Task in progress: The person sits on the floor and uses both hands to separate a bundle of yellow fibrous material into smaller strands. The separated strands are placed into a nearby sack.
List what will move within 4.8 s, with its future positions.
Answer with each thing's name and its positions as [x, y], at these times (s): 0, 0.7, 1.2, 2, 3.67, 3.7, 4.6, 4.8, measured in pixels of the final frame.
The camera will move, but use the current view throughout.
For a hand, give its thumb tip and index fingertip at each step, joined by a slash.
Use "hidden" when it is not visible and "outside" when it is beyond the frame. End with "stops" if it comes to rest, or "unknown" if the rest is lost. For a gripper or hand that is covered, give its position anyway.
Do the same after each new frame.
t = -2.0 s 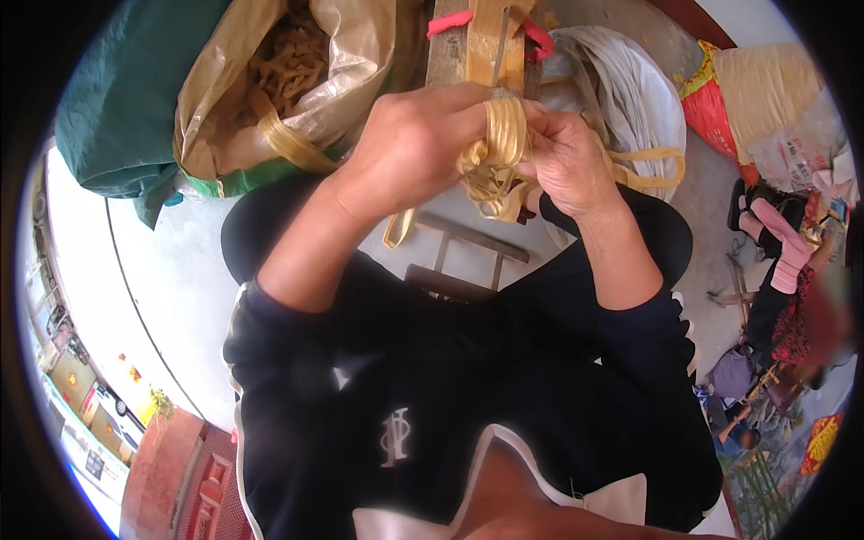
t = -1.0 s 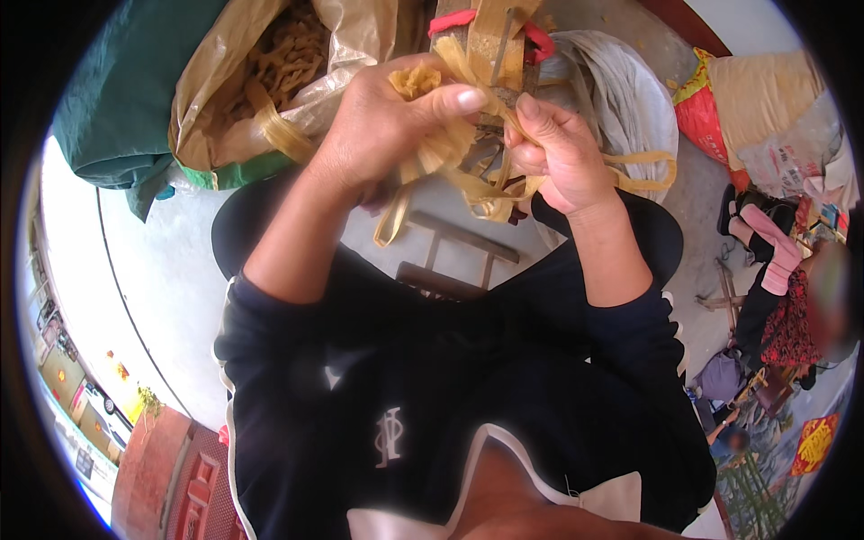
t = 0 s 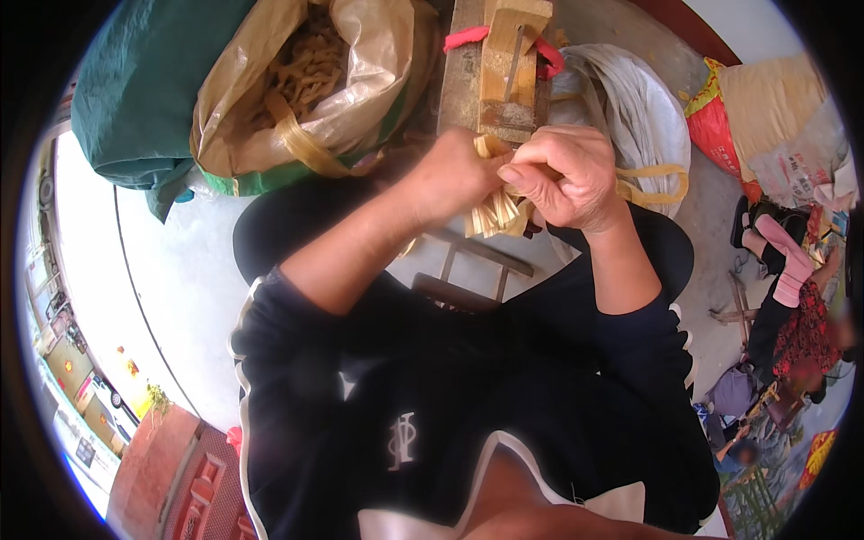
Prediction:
yellow fibrous strip bundle: [497, 182] [502, 129] [464, 111] [474, 122] [520, 171] [521, 175] [482, 117] [495, 122]
left hand: [521, 175]/[515, 181] [488, 139]/[509, 113] [463, 81]/[469, 76] [496, 104]/[493, 98] [501, 169]/[506, 157] [507, 175]/[509, 161] [499, 118]/[496, 109] [488, 106]/[480, 106]
right hand: [504, 165]/[525, 161] [536, 113]/[518, 116] [556, 118]/[536, 169] [526, 130]/[526, 142] [513, 160]/[498, 167] [508, 160]/[494, 167] [521, 118]/[507, 155] [536, 118]/[529, 128]

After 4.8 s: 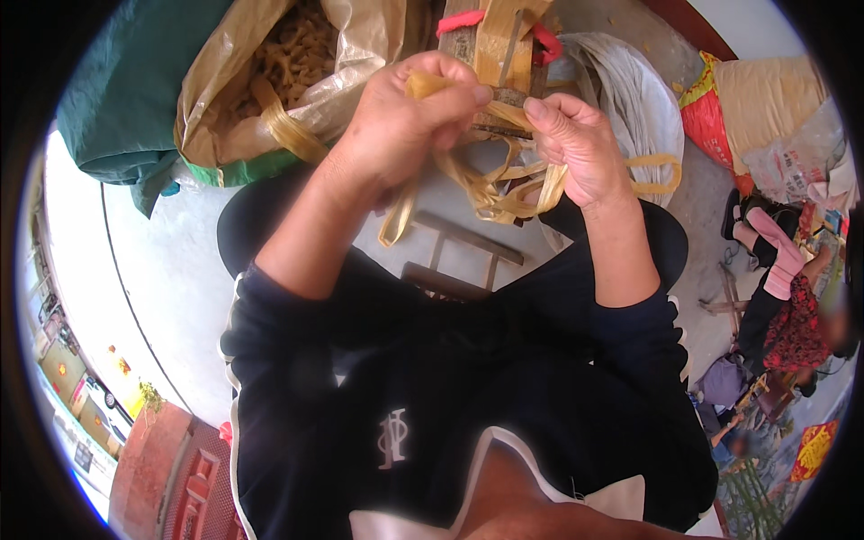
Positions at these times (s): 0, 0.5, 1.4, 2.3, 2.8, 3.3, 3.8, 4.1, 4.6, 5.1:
yellow fibrous strip bundle: [489, 108] [465, 72] [493, 150] [467, 98] [467, 64] [520, 201] [494, 147] [488, 128] [466, 98] [475, 56]
left hand: [481, 92]/[473, 91] [460, 54]/[450, 53] [503, 152]/[507, 127] [502, 119]/[501, 108] [473, 56]/[467, 51] [542, 207]/[523, 227] [509, 163]/[507, 128] [467, 131]/[496, 116] [462, 71]/[454, 72] [479, 50]/[477, 53]
right hand: [531, 104]/[523, 115] [523, 84]/[544, 83] [503, 135]/[483, 133] [512, 108]/[499, 153] [524, 69]/[543, 69] [533, 115]/[544, 121] [509, 125]/[491, 128] [492, 139]/[493, 133] [530, 104]/[518, 150] [528, 70]/[545, 72]

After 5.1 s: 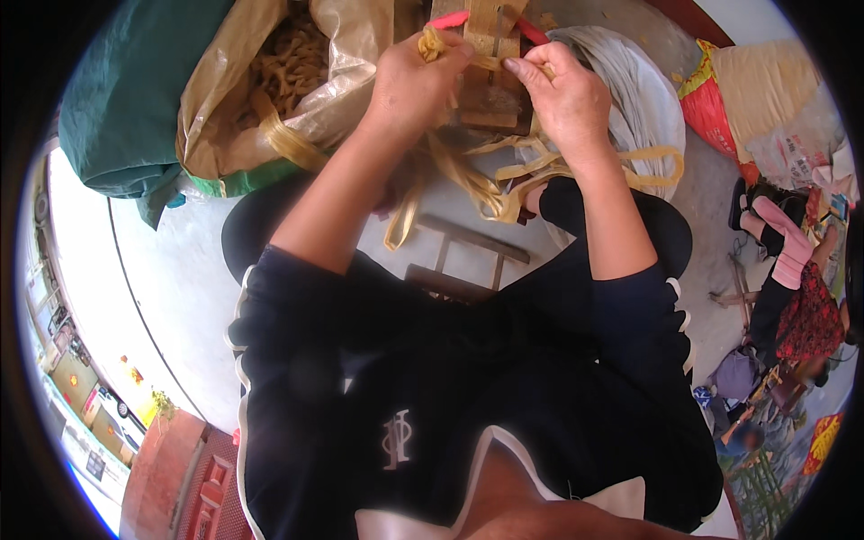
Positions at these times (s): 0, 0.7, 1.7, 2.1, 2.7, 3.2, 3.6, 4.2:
yellow fibrous strip bundle: [466, 57] [471, 87] [492, 147] [484, 130] [442, 90] [456, 55] [466, 106] [498, 145]
left hand: [468, 51]/[468, 54] [484, 96]/[476, 90] [475, 145]/[496, 123] [467, 141]/[491, 117] [479, 100]/[471, 96] [469, 51]/[462, 54] [492, 105]/[493, 117] [492, 144]/[501, 120]
right hand: [520, 67]/[537, 69] [494, 111]/[506, 102] [495, 135]/[481, 139] [492, 129]/[496, 127] [509, 105]/[504, 157] [515, 65]/[537, 65] [480, 138]/[500, 134] [505, 124]/[485, 128]

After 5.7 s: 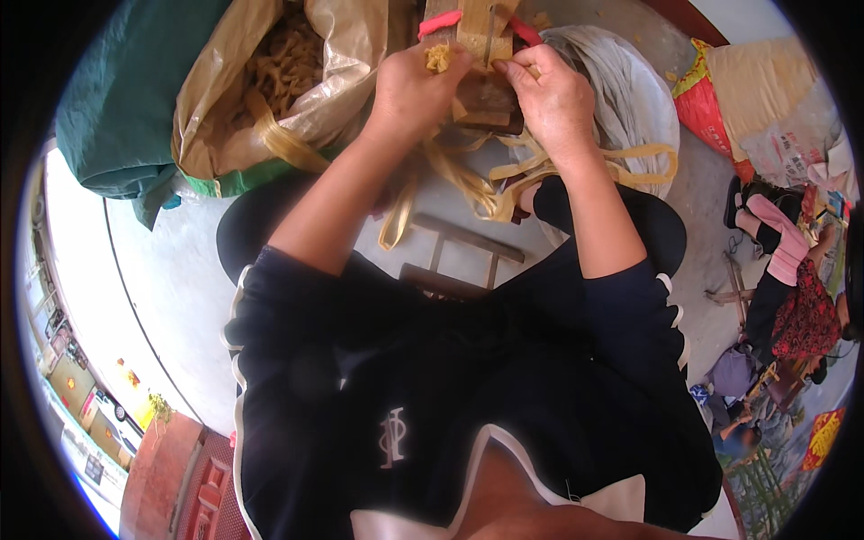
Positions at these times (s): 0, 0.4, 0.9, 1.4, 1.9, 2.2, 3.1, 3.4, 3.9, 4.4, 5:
yellow fibrous strip bundle: [452, 62] [452, 104] [492, 122] [477, 123] [436, 78] [429, 91] [469, 124] [489, 170] [497, 139] [480, 121] [433, 79]
left hand: [462, 58]/[459, 58] [481, 107]/[486, 121] [469, 135]/[488, 113] [456, 129]/[483, 106] [436, 55]/[433, 58] [474, 85]/[463, 84] [506, 128]/[498, 128] [518, 142]/[512, 157] [471, 144]/[498, 119] [467, 130]/[487, 110] [426, 54]/[443, 54]
right hand: [507, 64]/[523, 64] [468, 141]/[488, 134] [494, 117]/[472, 116] [493, 118]/[487, 120] [523, 93]/[504, 151] [489, 113]/[482, 161] [492, 117]/[498, 98] [494, 128]/[525, 139] [493, 127]/[484, 143] [498, 116]/[503, 121] [545, 78]/[510, 89]

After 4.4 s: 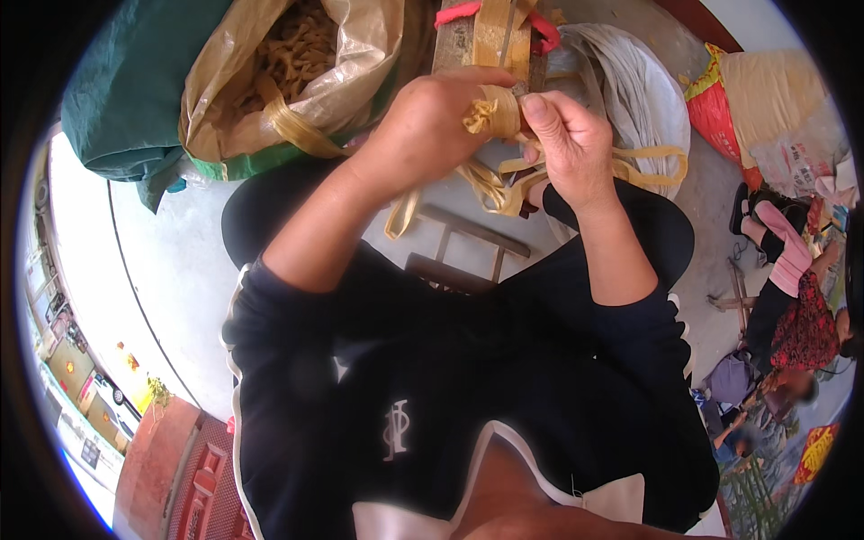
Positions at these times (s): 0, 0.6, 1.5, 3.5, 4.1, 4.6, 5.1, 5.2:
yellow fibrous strip bundle: [493, 113] [447, 69] [460, 41] hidden hidden hidden hidden hidden
folded yellow fibrous strip: [290, 126] [290, 126] [290, 126] [542, 128] [546, 128] [502, 139] [533, 139] [529, 145]
left hand: [479, 121]/[500, 102] [442, 43]/[458, 44] [478, 46]/[472, 44] [482, 110]/[497, 87] [527, 124]/[538, 107] [514, 119]/[517, 136] [502, 147]/[527, 125] [501, 149]/[526, 126]
right hand: [512, 109]/[516, 114] [560, 73]/[525, 83] [519, 49]/[534, 44] [577, 103]/[557, 85] [543, 102]/[528, 95] [504, 143]/[527, 133] [531, 122]/[504, 121] [532, 128]/[500, 125]

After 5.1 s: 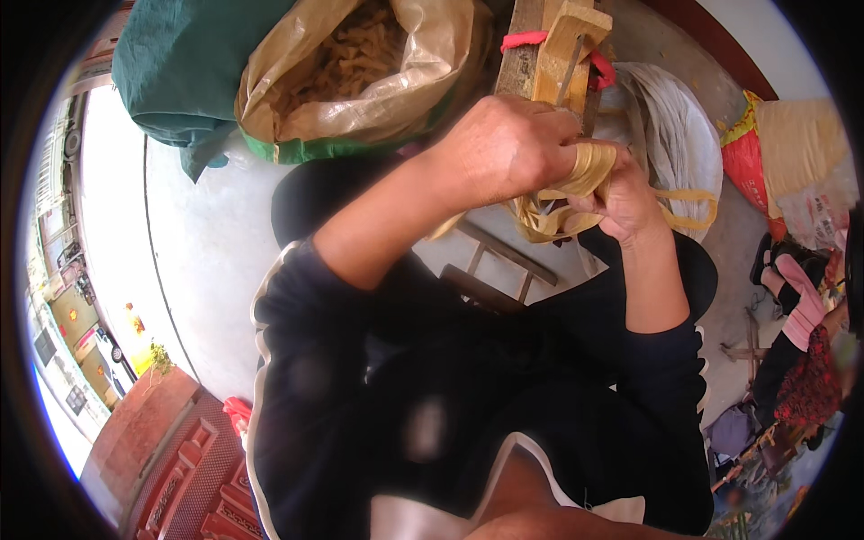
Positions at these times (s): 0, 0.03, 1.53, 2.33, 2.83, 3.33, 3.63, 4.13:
folded yellow fibrous strip: [587, 167] [583, 172] [560, 113] [588, 216] [572, 167] [555, 138] [562, 112] [561, 110]
left hand: [554, 172]/[580, 154] [553, 173]/[579, 155] [542, 96]/[539, 95] [598, 208]/[575, 227] [552, 159]/[561, 140] [536, 139]/[546, 133] [533, 78]/[534, 72] [536, 91]/[540, 94]
right hand: [583, 152]/[558, 147] [584, 158]/[554, 151] [595, 123]/[590, 133] [622, 129]/[611, 117] [561, 148]/[545, 150] [550, 141]/[556, 148] [599, 121]/[569, 170] [592, 118]/[590, 134]

